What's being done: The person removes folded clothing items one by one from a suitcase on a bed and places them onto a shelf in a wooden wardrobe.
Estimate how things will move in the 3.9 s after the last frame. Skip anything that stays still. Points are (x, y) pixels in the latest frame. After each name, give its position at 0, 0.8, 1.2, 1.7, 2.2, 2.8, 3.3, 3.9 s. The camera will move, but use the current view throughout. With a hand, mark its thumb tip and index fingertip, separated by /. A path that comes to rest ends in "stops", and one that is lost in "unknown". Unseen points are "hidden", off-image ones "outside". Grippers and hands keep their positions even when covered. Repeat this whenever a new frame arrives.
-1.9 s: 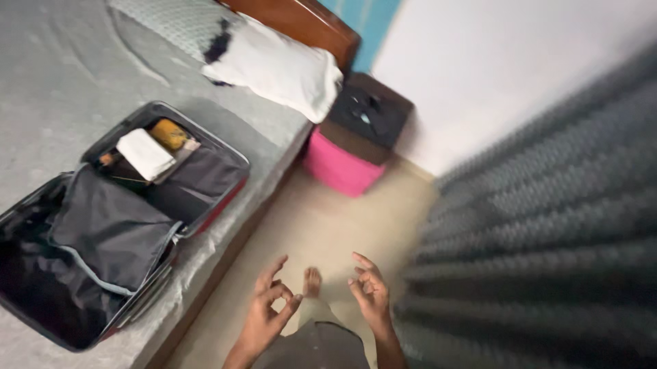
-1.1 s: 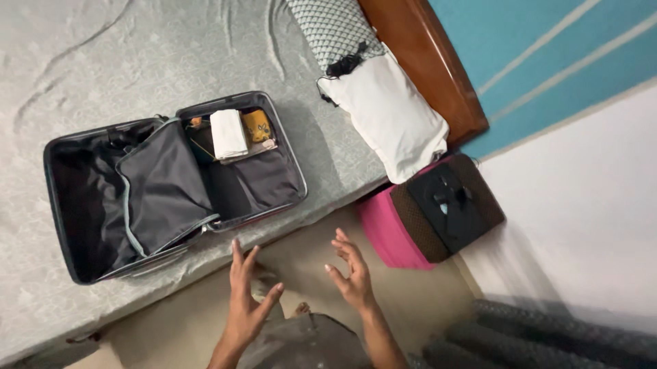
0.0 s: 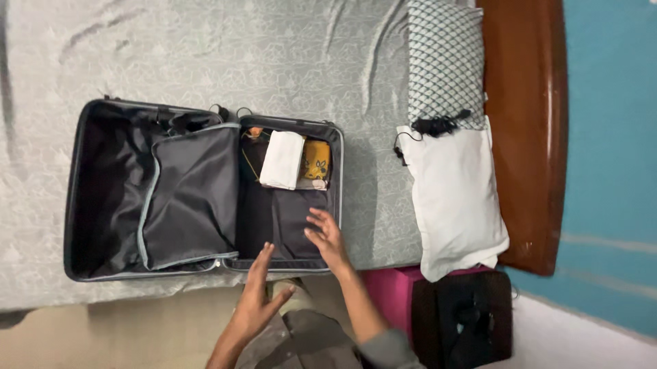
folded white cloth: (282, 160) (279, 160) (261, 185) (162, 319) outside outside outside outside
left hand: (291, 290)/(269, 246) (283, 256)/(255, 233) (262, 267)/(242, 247) (172, 350)/(117, 352) outside outside outside outside
right hand: (309, 232)/(313, 213) (276, 175)/(281, 177) (270, 202)/(267, 198) (203, 329)/(191, 314) outside outside outside outside

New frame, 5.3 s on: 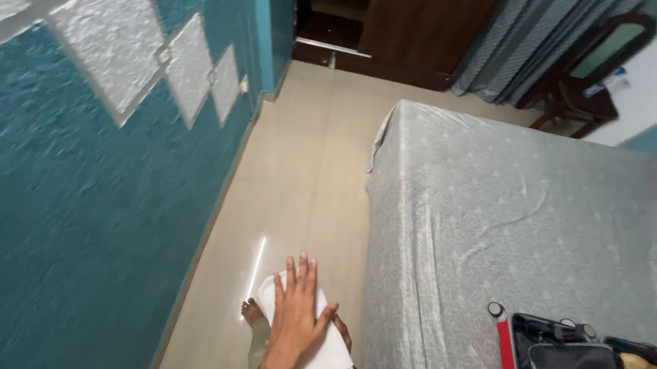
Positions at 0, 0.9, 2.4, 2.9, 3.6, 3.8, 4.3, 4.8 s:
folded white cloth: (306, 323) (319, 138) outside outside outside outside outside outside
left hand: (336, 303)/(310, 263) (313, 163)/(298, 138) outside outside outside outside outside outside
right hand: (340, 306)/(304, 285) (314, 126)/(316, 118) outside outside outside outside outside outside

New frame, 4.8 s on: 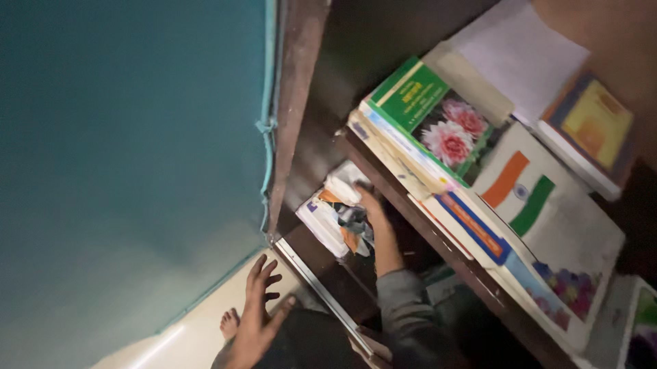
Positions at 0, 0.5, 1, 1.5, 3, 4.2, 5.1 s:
left hand: (292, 301)/(273, 265) (242, 324)/(205, 304) outside outside unknown
right hand: (353, 180)/(365, 173) (283, 261)/(280, 249) outside outside unknown

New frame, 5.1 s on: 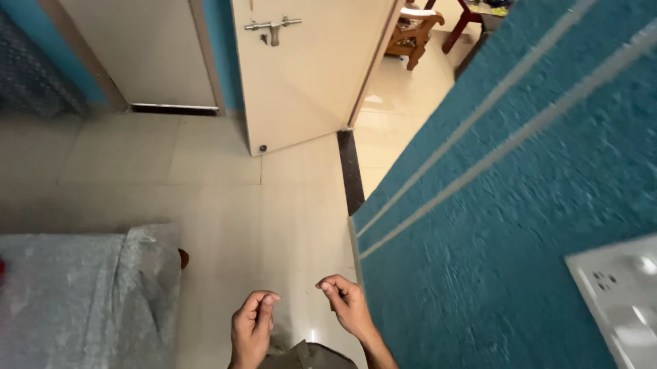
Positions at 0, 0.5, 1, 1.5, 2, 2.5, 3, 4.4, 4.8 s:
left hand: (270, 297)/(277, 300) (260, 193)/(253, 210) (251, 117)/(248, 123) (174, 89)/(172, 96) (71, 63)/(57, 57) outside outside outside outside
right hand: (322, 282)/(318, 287) (302, 191)/(317, 198) (264, 107)/(275, 101) (199, 85)/(208, 79) (98, 64)/(92, 54) outside outside outside outside

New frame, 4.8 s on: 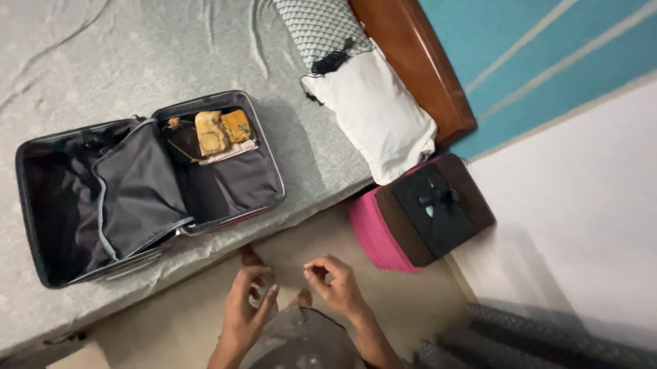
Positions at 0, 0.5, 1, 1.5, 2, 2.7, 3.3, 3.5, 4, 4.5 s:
green, black and orange garment: (183, 140) (183, 140) (183, 140) (183, 140) (181, 140) (176, 136) (166, 148) (161, 139) (148, 97) (179, 92)
folded pale yellow cloth: (211, 133) (211, 133) (211, 133) (211, 133) (216, 141) (225, 150) (253, 174) (247, 176) (215, 161) (222, 165)
left hand: (276, 288)/(267, 271) (254, 231)/(233, 196) (217, 188)/(194, 160) (220, 171)/(202, 155) (193, 157)/(195, 164) (183, 152)/(178, 157) (175, 169)/(167, 173) (169, 163)/(158, 165) (174, 141)/(146, 129) (221, 141)/(212, 120)
right hand: (308, 273)/(309, 268) (271, 218)/(269, 198) (228, 174)/(225, 154) (226, 161)/(229, 147) (218, 149)/(228, 147) (220, 144)/(222, 142) (244, 160)/(244, 156) (244, 163)/(245, 157) (193, 110)/(181, 103) (193, 154)/(175, 130)

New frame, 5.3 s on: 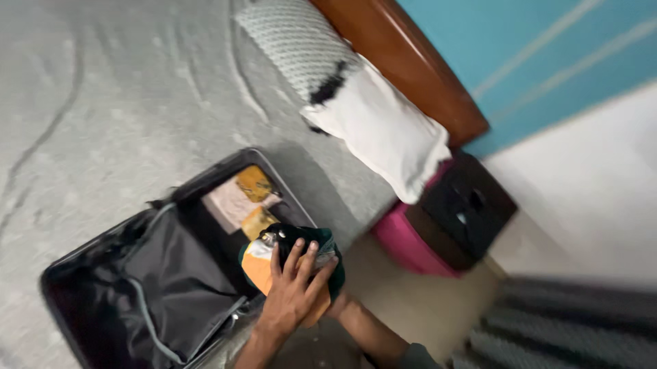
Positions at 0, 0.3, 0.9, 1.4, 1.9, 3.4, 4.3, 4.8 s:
green, black and orange garment: (293, 269) (349, 289) (461, 315) (477, 276) (488, 219) (486, 194) (495, 199) (487, 208)
black smartphone: (473, 225) (473, 225) (473, 225) (473, 225) (473, 225) (479, 225) (479, 222) (490, 219)
left hand: (322, 284)/(333, 259) (368, 304)/(376, 274) (469, 329)/(477, 292) (460, 275)/(444, 256) (474, 218)/(465, 194) (464, 203)/(465, 185) (473, 209)/(473, 192) (467, 219)/(466, 202)
right hand: (303, 275)/(295, 255) (363, 275)/(341, 263) (457, 312)/(434, 298) (483, 286)/(465, 274) (498, 246)/(488, 236) (469, 229)/(487, 219) (468, 229)/(488, 221) (477, 222)/(487, 219)

